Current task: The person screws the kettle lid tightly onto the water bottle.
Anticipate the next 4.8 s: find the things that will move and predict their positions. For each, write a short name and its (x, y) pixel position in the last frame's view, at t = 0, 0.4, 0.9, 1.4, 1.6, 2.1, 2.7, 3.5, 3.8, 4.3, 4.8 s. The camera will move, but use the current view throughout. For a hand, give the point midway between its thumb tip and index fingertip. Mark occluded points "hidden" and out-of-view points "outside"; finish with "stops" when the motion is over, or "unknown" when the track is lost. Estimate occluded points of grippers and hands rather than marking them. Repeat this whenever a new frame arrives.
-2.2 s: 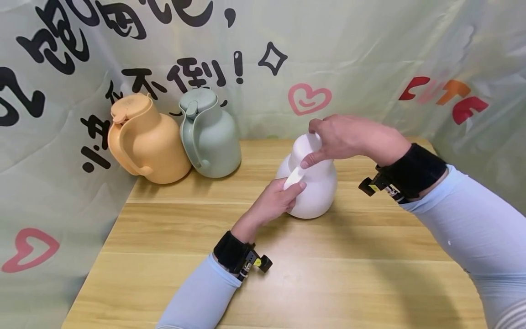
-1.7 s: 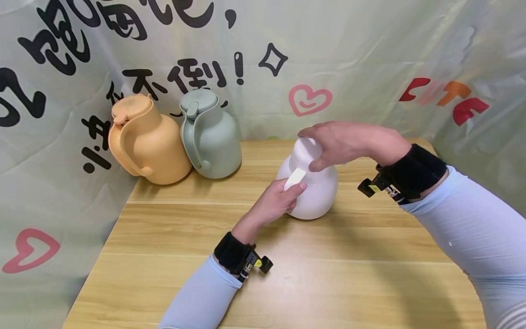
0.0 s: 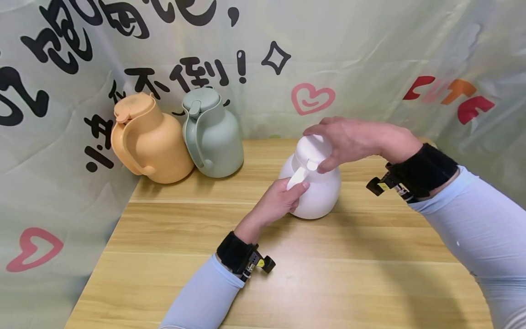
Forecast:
right hand: (316, 152) (316, 153) (319, 156) (319, 147) (319, 149) (317, 153) (316, 146) (314, 149) (314, 149) (315, 146) (332, 144)

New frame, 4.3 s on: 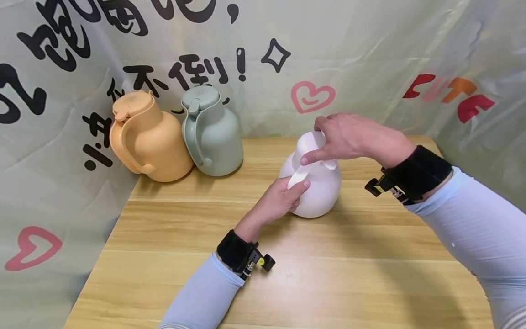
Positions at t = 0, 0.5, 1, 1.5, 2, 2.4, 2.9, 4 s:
right hand: (315, 145) (332, 142) (324, 147) (317, 146) (316, 145) (317, 140) (317, 141) (318, 152)

